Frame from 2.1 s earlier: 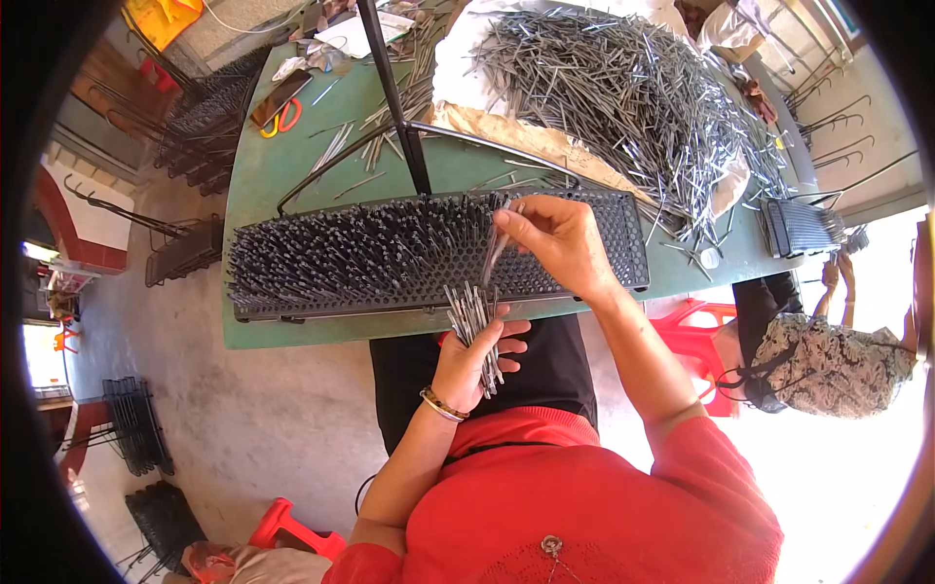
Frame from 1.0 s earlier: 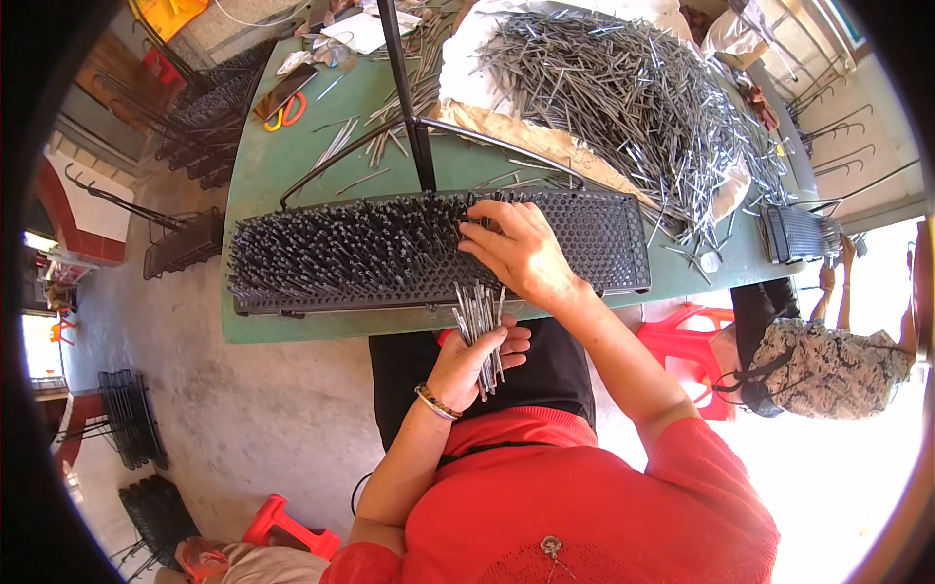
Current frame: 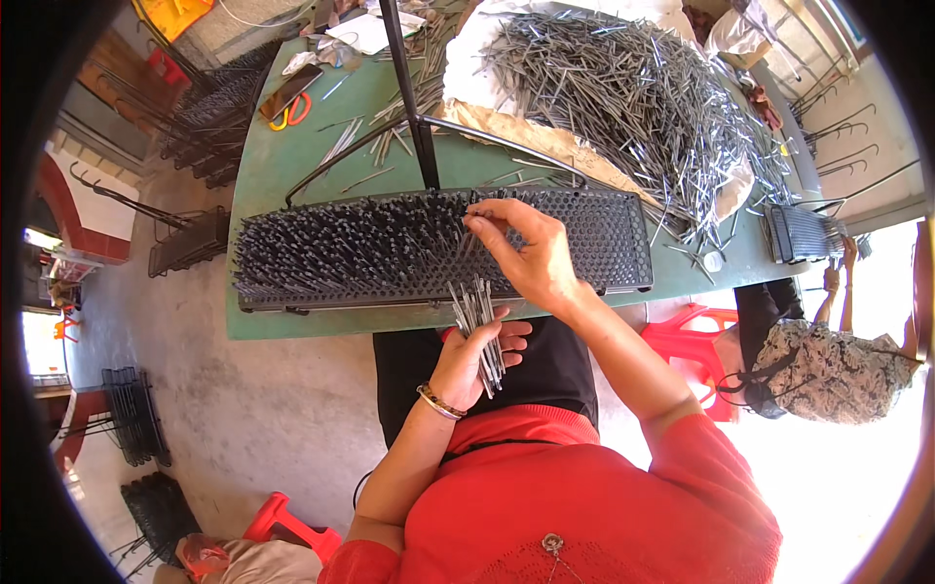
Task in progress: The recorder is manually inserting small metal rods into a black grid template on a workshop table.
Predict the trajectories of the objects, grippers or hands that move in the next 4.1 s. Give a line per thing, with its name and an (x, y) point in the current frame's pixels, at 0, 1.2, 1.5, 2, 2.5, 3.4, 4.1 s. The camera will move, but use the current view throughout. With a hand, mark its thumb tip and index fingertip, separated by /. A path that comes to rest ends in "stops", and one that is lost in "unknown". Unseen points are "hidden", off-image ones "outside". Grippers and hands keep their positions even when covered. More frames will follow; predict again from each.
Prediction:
small bunch of metal rods: hidden (493, 288) (458, 249) (452, 243) (451, 243) hidden hidden
right hand: (478, 226)/(477, 209) (493, 258)/(493, 253) (465, 236)/(464, 219) (460, 238)/(460, 220) (458, 245)/(455, 226) (456, 245)/(448, 233) (457, 255)/(449, 235)

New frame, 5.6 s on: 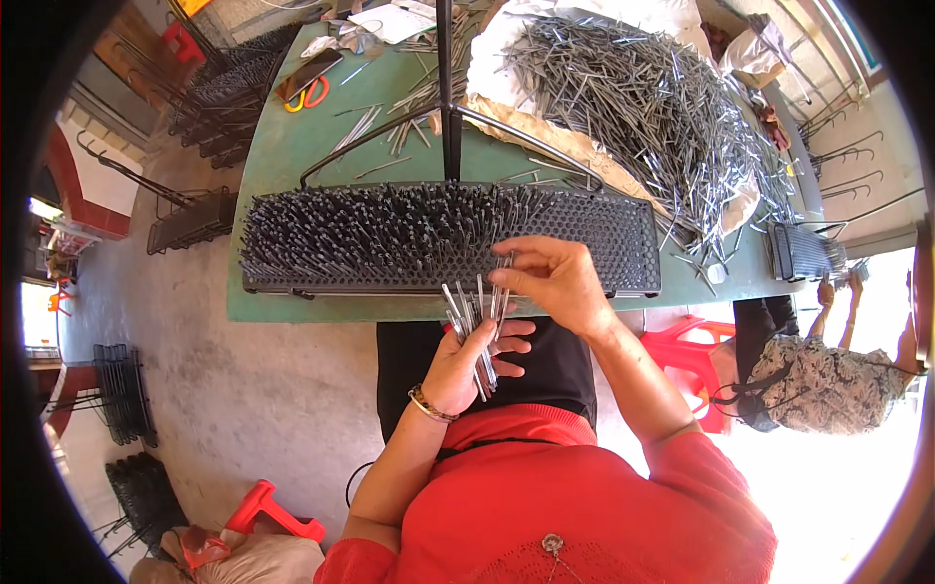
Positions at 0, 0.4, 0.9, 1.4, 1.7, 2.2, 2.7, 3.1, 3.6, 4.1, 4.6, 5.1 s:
bundle of metal rods: (473, 330) (471, 336) (473, 338) (475, 338) (475, 338) (475, 337) (474, 336) (476, 336) (477, 337) (476, 335) (472, 333) (453, 334)
small bunch of metal rods: (501, 295) (475, 240) (468, 245) (465, 246) (464, 245) (463, 243) (464, 245) (470, 244) hidden hidden hidden hidden
right hand: (498, 279)/(496, 250) (482, 227)/(488, 205) (479, 229)/(488, 208) (468, 243)/(473, 222) (466, 243)/(472, 222) (473, 234)/(481, 214) (475, 234)/(487, 215) (486, 231)/(497, 210) (464, 256)/(467, 239) (466, 251)/(463, 227) (477, 312)/(485, 310) (489, 258)/(487, 262)

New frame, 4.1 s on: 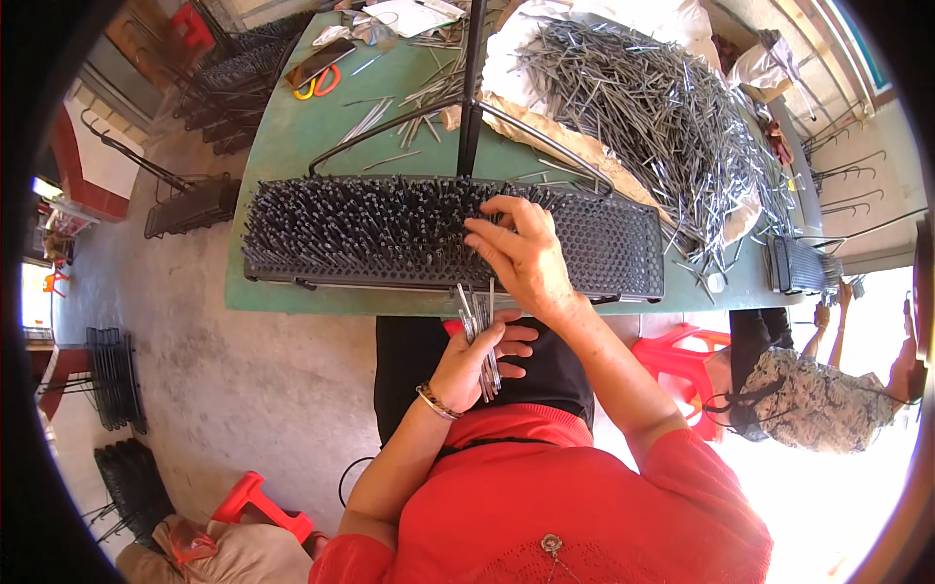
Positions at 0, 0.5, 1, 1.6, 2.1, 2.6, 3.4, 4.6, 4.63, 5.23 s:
bundle of metal rods: (481, 333) (478, 331) (457, 331) (455, 337) (457, 338) (458, 339) (465, 335) stops
small bunch of metal rods: hidden hidden (493, 276) (462, 247) (462, 251) (459, 257) hidden hidden hidden hidden
left hand: (499, 323)/(518, 316) (492, 328)/(514, 315) (478, 321)/(498, 309) (474, 330)/(492, 324) (477, 333)/(496, 327) (480, 335)/(496, 327) (487, 335)/(505, 327) (486, 338)/(504, 334) (486, 336)/(504, 333) (480, 326)/(507, 329)
right hand: (476, 248)/(474, 223) (485, 309)/(492, 308) (499, 256)/(496, 260) (479, 243)/(475, 228) (476, 253)/(475, 241) (465, 259)/(464, 242) (462, 268)/(461, 253) (457, 255)/(449, 229) (457, 255)/(448, 230) (485, 302)/(488, 280)

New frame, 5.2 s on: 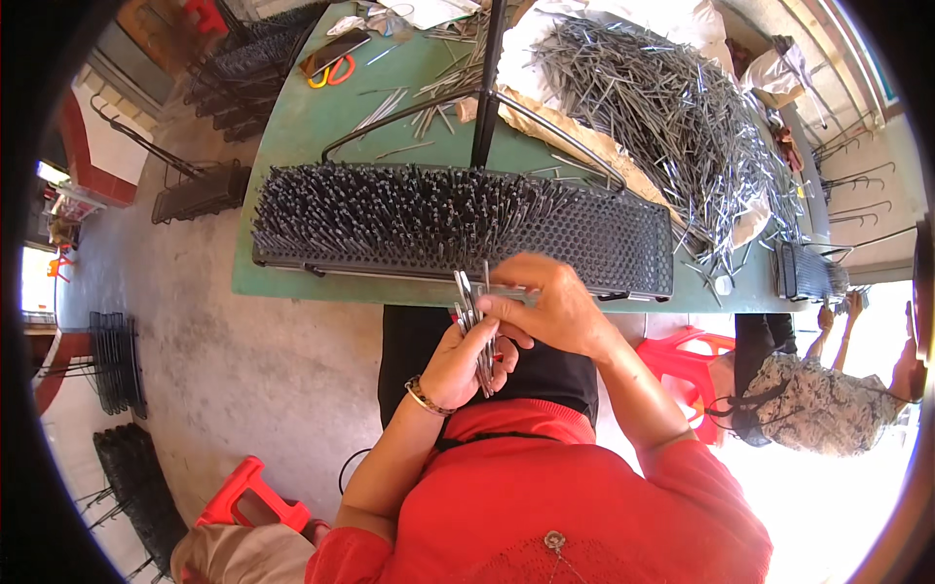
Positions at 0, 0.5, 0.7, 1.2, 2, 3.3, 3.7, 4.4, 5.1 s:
bundle of metal rods: (475, 324) (478, 322) (479, 326) (481, 329) (483, 332) (490, 364) (515, 330) (530, 324) (531, 325)
small bunch of metal rods: hidden (517, 248) (502, 233) (493, 235) (494, 232) hidden hidden hidden hidden
small bunch of metal rods: hidden hidden hidden hidden hidden hidden (533, 297) (557, 194) (556, 197)
left hand: (489, 317)/(516, 322) (500, 312)/(523, 307) (500, 318)/(523, 316) (504, 323)/(526, 322) (506, 327)/(526, 324) (502, 374)/(519, 372) (530, 329)/(549, 339) (546, 319)/(561, 321) (547, 322)/(562, 323)
right hand: (495, 292)/(499, 271) (526, 234)/(525, 232) (516, 225)/(520, 212) (505, 238)/(511, 221) (498, 245)/(500, 228) (487, 265)/(483, 242) (533, 306)/(531, 305) (563, 204)/(570, 186) (564, 205)/(570, 193)

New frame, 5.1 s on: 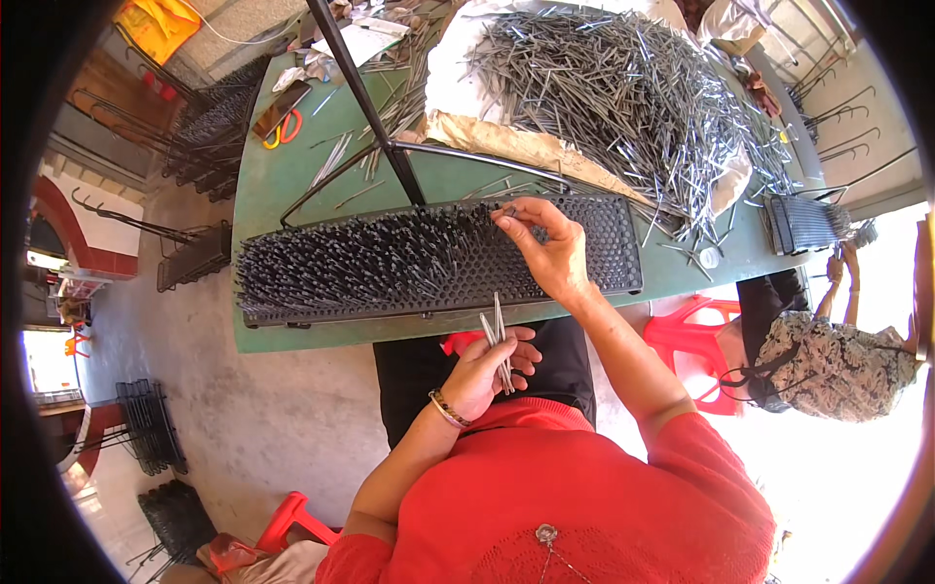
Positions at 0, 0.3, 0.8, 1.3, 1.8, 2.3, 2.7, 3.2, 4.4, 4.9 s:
left hand: (512, 339)/(531, 336) (513, 341)/(531, 337) (512, 340)/(531, 338) (514, 340)/(533, 338) (515, 337)/(534, 334) (507, 330)/(525, 326) (500, 326)/(525, 325) (496, 324)/(519, 317) stops
right hand: (507, 223)/(510, 209) (511, 221)/(514, 205) (508, 226)/(509, 208) (508, 228)/(507, 205) (499, 235)/(494, 212) (505, 235)/(500, 215) (504, 259)/(508, 239) (503, 233)/(501, 219) (483, 247)/(471, 226) (481, 247)/(474, 226)

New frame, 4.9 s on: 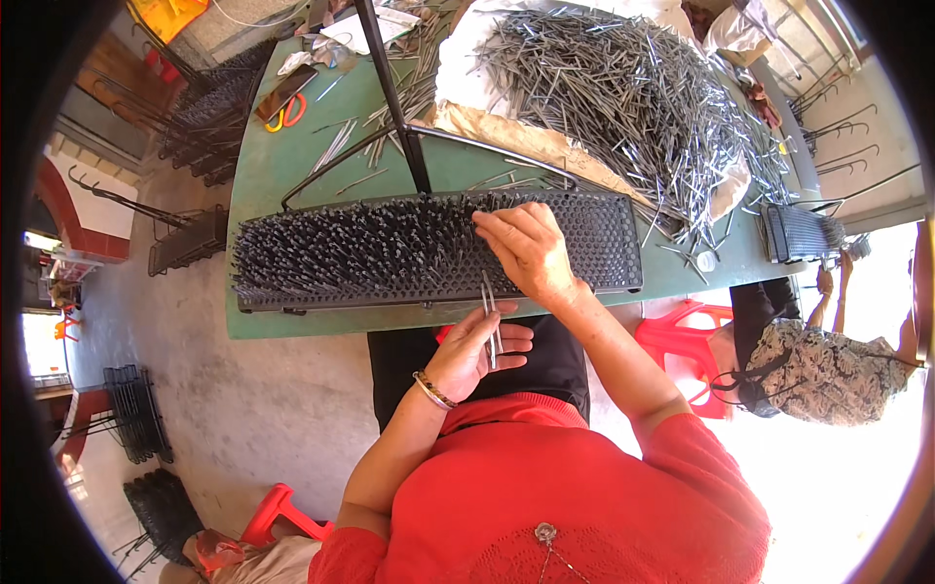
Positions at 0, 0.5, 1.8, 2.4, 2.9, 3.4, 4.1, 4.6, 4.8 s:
left hand: (495, 314)/(515, 309) (501, 325)/(523, 315) (490, 350)/(502, 336) (482, 358)/(494, 343) (473, 358)/(484, 342) (566, 113)/(562, 108) (583, 74)/(543, 80) (567, 86)/(542, 92) (546, 94)/(536, 99)
right hand: (488, 238)/(482, 217) (495, 297)/(498, 290) (485, 234)/(484, 202) (487, 232)/(482, 198) (523, 234)/(521, 212) (526, 369)/(522, 360) (506, 355)/(503, 344) stops

